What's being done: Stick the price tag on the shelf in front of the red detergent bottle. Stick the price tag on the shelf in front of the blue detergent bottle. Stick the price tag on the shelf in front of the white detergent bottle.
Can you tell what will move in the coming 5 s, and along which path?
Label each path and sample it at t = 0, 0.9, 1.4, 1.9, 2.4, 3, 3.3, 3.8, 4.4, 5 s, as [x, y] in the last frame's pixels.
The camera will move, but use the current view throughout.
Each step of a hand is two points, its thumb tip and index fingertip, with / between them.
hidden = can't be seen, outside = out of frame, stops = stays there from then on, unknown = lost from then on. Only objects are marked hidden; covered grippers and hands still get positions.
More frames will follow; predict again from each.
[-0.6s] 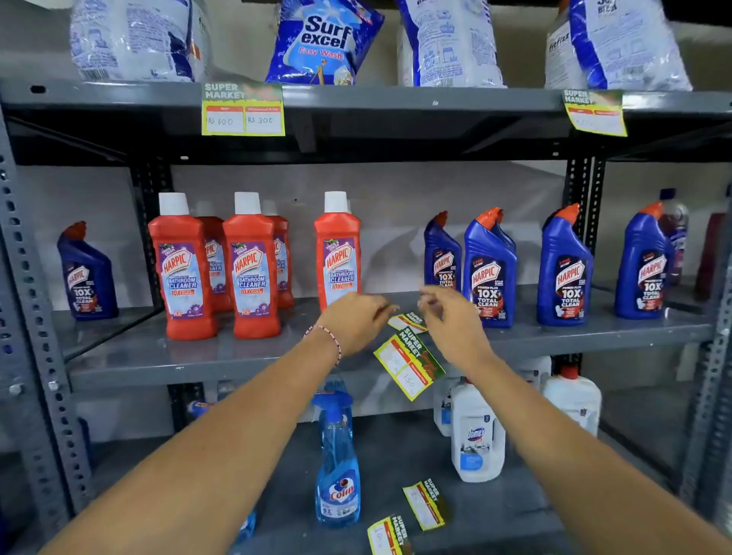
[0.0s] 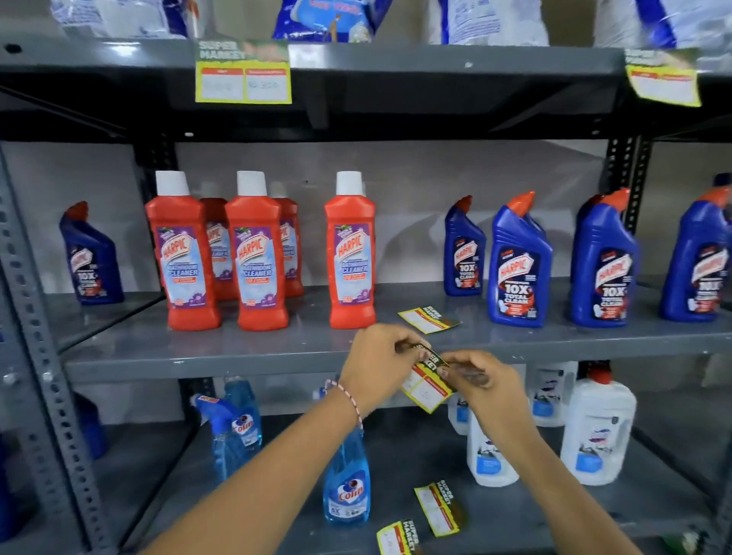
yellow supermarket price tag: [427, 381] [251, 385] [255, 382] [235, 381] [235, 381] [235, 381] hidden hidden hidden hidden
yellow supermarket price tag: [428, 319] [428, 319] [428, 319] [424, 319] [424, 319] [527, 357] [585, 371] stops
left hand: [421, 354]/[428, 349] [221, 361]/[217, 372] [221, 358]/[200, 359] [365, 312]/[377, 303] [423, 299]/[424, 298] [519, 336]/[519, 334] [584, 347]/[581, 353] [591, 343]/[579, 354] [499, 429]/[490, 439] [442, 492]/[440, 481]
right hand: [442, 372]/[440, 360] [256, 365]/[252, 358] [264, 357]/[269, 352] [417, 321]/[422, 313] [430, 327]/[454, 306] [554, 344]/[552, 331] [616, 352]/[619, 339] [620, 348]/[623, 342] [581, 426]/[587, 429] [454, 513]/[454, 508]

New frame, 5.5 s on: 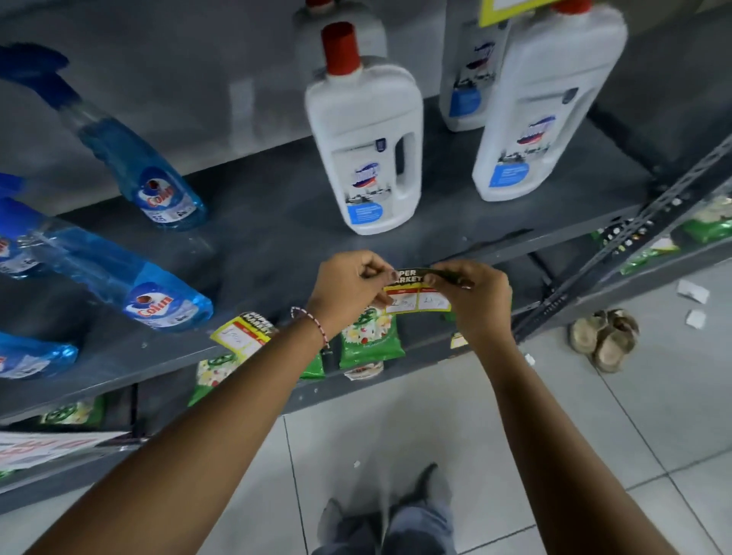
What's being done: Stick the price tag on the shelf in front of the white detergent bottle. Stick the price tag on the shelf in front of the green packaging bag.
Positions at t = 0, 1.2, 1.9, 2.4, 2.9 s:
yellow supermarket price tag: [417, 292] [469, 276] [487, 273] [487, 273] hidden
yellow supermarket price tag: [245, 335] [245, 335] [255, 344] [143, 396] [126, 402]
left hand: [391, 279]/[389, 278] [463, 268]/[447, 281] [254, 332]/[253, 323] [115, 396]/[114, 389] [88, 401]/[93, 404]
right hand: [428, 279]/[433, 269] [495, 258]/[518, 250] [284, 345]/[291, 340] [156, 384]/[153, 376] [130, 386]/[130, 382]

